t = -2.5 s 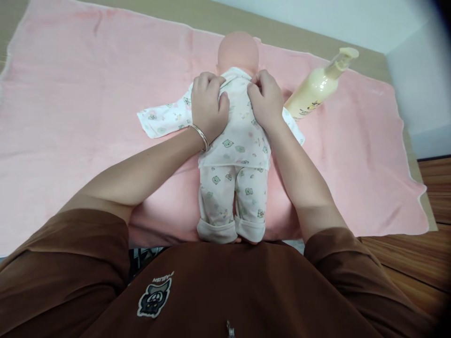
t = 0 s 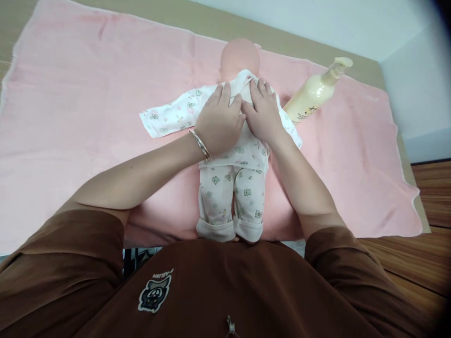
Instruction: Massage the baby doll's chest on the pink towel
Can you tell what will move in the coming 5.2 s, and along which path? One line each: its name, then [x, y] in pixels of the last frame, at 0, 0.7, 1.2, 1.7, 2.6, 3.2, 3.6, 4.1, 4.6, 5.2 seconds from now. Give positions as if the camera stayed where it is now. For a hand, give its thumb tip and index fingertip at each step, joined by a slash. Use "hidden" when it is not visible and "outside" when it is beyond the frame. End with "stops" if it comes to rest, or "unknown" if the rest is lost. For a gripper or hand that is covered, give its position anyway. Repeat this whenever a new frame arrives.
left hand: [241, 112]/[244, 98] [236, 116]/[235, 89] [231, 100]/[238, 91] [228, 95]/[234, 89] [228, 96]/[222, 83] [231, 103]/[230, 86] [223, 91]/[231, 93] [227, 101]/[233, 89] [236, 106]/[244, 103] [227, 95]/[234, 88]
right hand: [243, 100]/[248, 83] [247, 96]/[244, 87] [237, 99]/[239, 88] [231, 117]/[235, 92] [239, 97]/[248, 94] [243, 94]/[249, 90] [236, 118]/[237, 96] [240, 104]/[247, 86] [243, 94]/[244, 105] [234, 117]/[244, 91]

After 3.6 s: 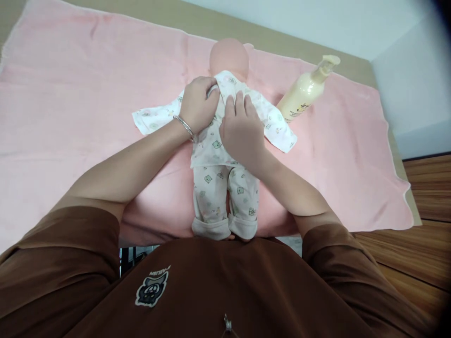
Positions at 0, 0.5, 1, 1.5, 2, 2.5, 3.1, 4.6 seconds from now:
left hand: [216, 90]/[224, 91] [220, 100]/[226, 87] [229, 104]/[237, 102] [219, 94]/[226, 86] [227, 107]/[235, 108] [218, 96]/[223, 84] [221, 93]/[222, 82] [225, 103]/[231, 100]
right hand: [229, 116]/[229, 95] [232, 102]/[239, 85] [235, 93]/[237, 104] [227, 115]/[236, 90] [235, 97]/[243, 82] [231, 105]/[232, 97] [232, 96]/[237, 87] [239, 95]/[235, 95]

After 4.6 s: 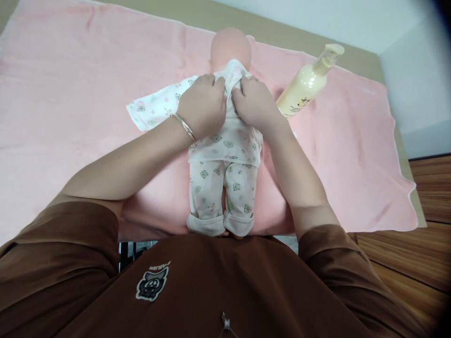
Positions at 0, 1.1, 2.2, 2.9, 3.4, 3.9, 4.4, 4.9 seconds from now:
left hand: [224, 97]/[230, 95] [218, 83]/[219, 94] [221, 86]/[221, 77] [218, 87]/[216, 80] [217, 88]/[215, 79] [220, 87]/[216, 78] [221, 86]/[223, 98] [222, 94]/[229, 93]
right hand: [238, 89]/[235, 89] [227, 103]/[237, 81] [235, 86]/[240, 86] [233, 87]/[241, 84] stops

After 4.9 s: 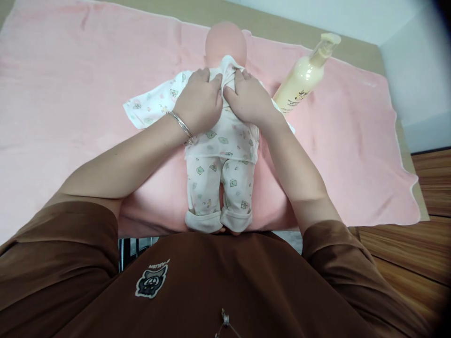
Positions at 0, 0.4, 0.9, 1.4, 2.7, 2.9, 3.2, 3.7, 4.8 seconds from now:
left hand: [217, 90]/[225, 89] [215, 80]/[220, 73] [217, 90]/[220, 98] [217, 90]/[226, 90] [217, 87]/[221, 90] [219, 90]/[224, 92] [214, 78]/[217, 82] [217, 81]/[217, 72] [216, 86]/[217, 80]
right hand: [228, 86]/[231, 77] [228, 92]/[229, 94] [229, 81]/[233, 90] [234, 73]/[235, 82] [226, 83]/[229, 88] [229, 77]/[233, 75] [227, 89]/[228, 90] [226, 83]/[233, 75] [224, 80]/[236, 84]

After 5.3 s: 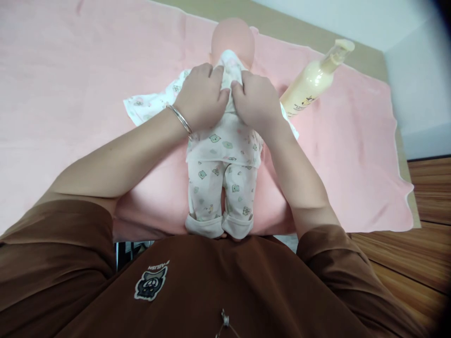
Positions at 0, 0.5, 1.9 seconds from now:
left hand: [226, 90]/[230, 83] [222, 81]/[226, 84] [226, 85]/[225, 81]
right hand: [237, 81]/[234, 91] [224, 94]/[221, 80] [230, 92]/[227, 91]

